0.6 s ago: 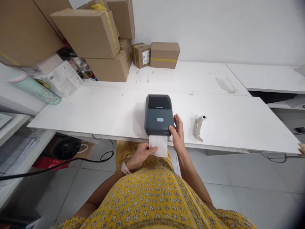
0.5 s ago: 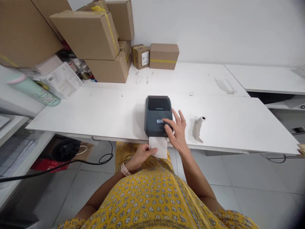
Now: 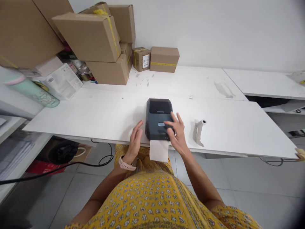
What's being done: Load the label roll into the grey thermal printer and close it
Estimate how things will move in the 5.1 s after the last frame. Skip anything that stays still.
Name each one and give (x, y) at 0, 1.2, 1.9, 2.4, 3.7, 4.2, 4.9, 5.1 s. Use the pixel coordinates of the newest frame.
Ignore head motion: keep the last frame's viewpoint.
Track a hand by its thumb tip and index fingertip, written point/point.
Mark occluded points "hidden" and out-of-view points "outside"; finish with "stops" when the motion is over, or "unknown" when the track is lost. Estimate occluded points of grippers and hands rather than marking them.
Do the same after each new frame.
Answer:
grey thermal printer with hinged lid: (160, 120) (159, 105) (160, 105) (160, 106) (160, 106) (160, 105) (160, 103) (160, 103)
wide white label roll: (159, 150) (159, 150) (158, 116) (189, 111) (184, 116) stops
small narrow white paper roll: (200, 129) (200, 129) (200, 129) (200, 129) (158, 119) stops
left hand: (141, 128)/(144, 122) (148, 117)/(145, 110) (147, 119)/(147, 110) (147, 119)/(147, 110) (148, 118)/(147, 109) (150, 117)/(148, 109) (156, 121)/(153, 106) (159, 125)/(155, 109)
right hand: (169, 127)/(164, 122) (173, 65)/(179, 53) (155, 121)/(149, 110) (190, 114)/(184, 99) (156, 121)/(155, 116) (158, 121)/(153, 118) (155, 128)/(156, 110) (155, 130)/(155, 110)

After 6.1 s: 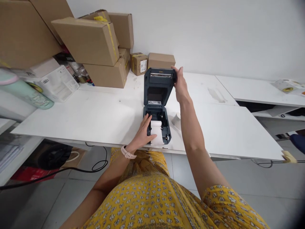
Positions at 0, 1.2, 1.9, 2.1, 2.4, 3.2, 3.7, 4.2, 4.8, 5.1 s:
grey thermal printer with hinged lid: (157, 108) (157, 123) (157, 123) (157, 123) (157, 123) (156, 110) stops
small narrow white paper roll: (156, 125) (157, 147) (158, 148) (157, 147) (157, 147) (157, 147) (156, 124) (173, 127) (195, 130) (195, 130)
left hand: (156, 136)/(152, 116) (149, 145)/(146, 142) (161, 146)/(160, 151) (153, 145)/(153, 154) (137, 129)/(141, 124) (148, 123)/(144, 114) (146, 122)/(143, 110) stops
right hand: (184, 67)/(172, 67) (167, 133)/(173, 122) (167, 134)/(170, 123) (162, 135)/(159, 129) (158, 135)/(156, 130) (175, 82)/(181, 68) (152, 125)/(147, 120) unknown

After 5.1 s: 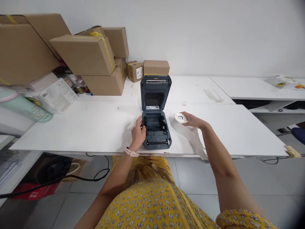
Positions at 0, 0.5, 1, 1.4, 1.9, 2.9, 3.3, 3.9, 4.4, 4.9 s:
grey thermal printer with hinged lid: (155, 114) (156, 111) (156, 113) (155, 112) (155, 112) (154, 114) (156, 126) stops
wide white label roll: (180, 122) (155, 123) (153, 125) (152, 124) (154, 124) (158, 157) stops
left hand: (144, 126)/(142, 116) (143, 126)/(142, 115) (144, 127)/(142, 115) (144, 127)/(142, 115) (145, 126)/(144, 117) (154, 144)/(141, 130) (150, 145)/(135, 131) (152, 137)/(145, 128) (156, 158)/(156, 157) (155, 154)/(154, 159)
right hand: (182, 124)/(178, 116) (158, 130)/(152, 117) (150, 130)/(147, 118) (154, 149)/(150, 137) (152, 156)/(150, 140) (174, 77)/(165, 80) (165, 142)/(165, 133) (166, 138)/(173, 126) (168, 138)/(171, 126) (162, 139)/(159, 134)

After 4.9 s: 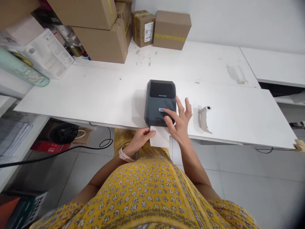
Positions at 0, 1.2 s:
left hand: (156, 131)/(154, 136) (142, 113)/(146, 103)
right hand: (166, 117)/(163, 112) (180, 117)/(178, 103)

